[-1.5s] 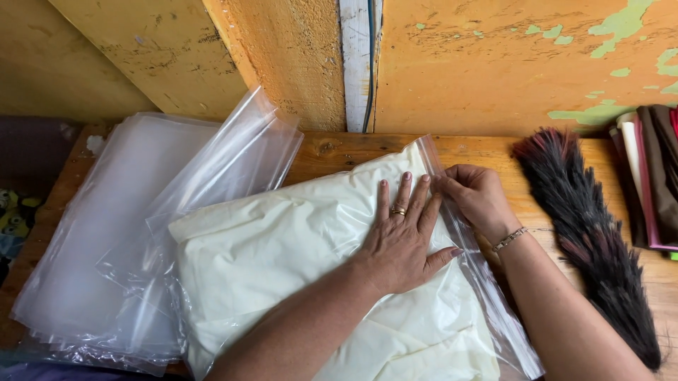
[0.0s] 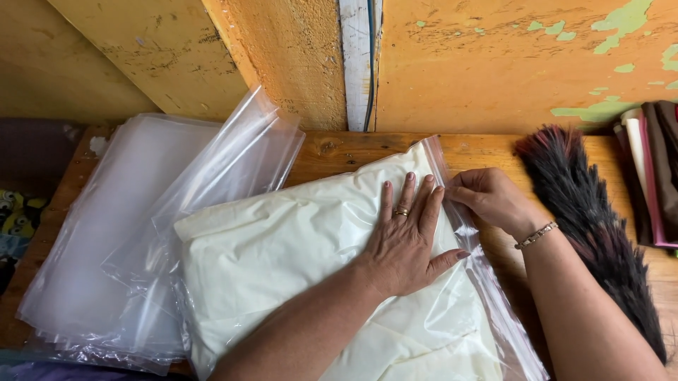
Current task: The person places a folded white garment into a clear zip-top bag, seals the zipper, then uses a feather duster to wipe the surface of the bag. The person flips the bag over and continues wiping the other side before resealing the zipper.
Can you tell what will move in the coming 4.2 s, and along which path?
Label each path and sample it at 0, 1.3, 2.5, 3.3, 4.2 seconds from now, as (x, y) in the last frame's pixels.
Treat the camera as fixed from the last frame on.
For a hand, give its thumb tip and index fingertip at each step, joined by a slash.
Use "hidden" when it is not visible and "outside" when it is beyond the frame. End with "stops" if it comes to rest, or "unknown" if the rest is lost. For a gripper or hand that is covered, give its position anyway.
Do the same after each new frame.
left hand: (465, 255)/(439, 186) (469, 257)/(443, 186) (465, 252)/(439, 185) (461, 247)/(434, 182) (454, 240)/(425, 178)
right hand: (449, 193)/(446, 201) (442, 186)/(439, 190) (450, 205)/(451, 210) (450, 212)/(448, 216) (456, 223)/(462, 233)

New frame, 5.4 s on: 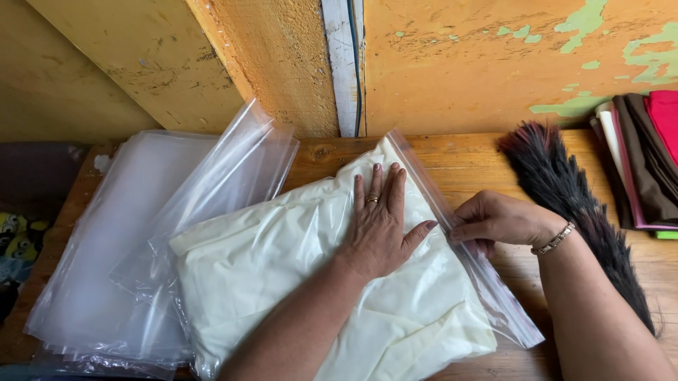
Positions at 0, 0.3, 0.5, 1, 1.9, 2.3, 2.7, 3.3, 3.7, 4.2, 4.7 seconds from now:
left hand: (433, 225)/(400, 170) (431, 223)/(397, 170) (435, 224)/(402, 172) (436, 226)/(403, 174) (440, 228)/(408, 175) (444, 232)/(413, 178) (448, 236)/(417, 179) (456, 243)/(427, 181) (463, 251)/(436, 186) (478, 272)/(456, 199) (484, 281)/(459, 202)
right hand: (449, 238)/(473, 247) (446, 232)/(467, 242) (443, 217)/(441, 222) (435, 212)/(434, 215) (430, 200)/(427, 205) (428, 194)/(424, 196) (428, 190)/(425, 193) (434, 186)/(431, 192) (436, 180)/(432, 186) (435, 177)/(432, 176) (439, 162)/(449, 182)

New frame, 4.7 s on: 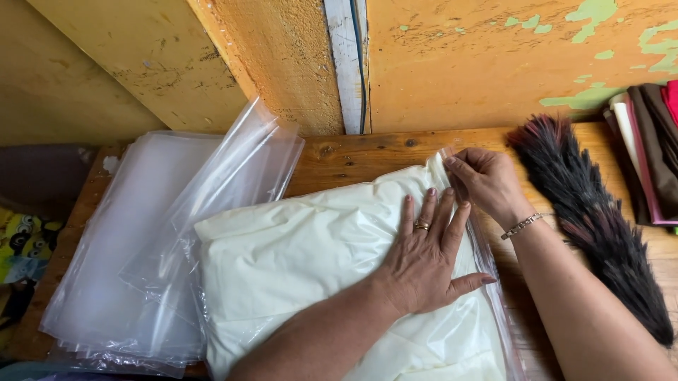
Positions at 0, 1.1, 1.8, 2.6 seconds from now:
left hand: (491, 280)/(465, 200) (474, 209)/(448, 182) (468, 212)/(443, 179) (454, 211)/(448, 182)
right hand: (445, 159)/(455, 180) (449, 198)/(454, 205) (497, 308)/(523, 336) (485, 245)/(502, 273)

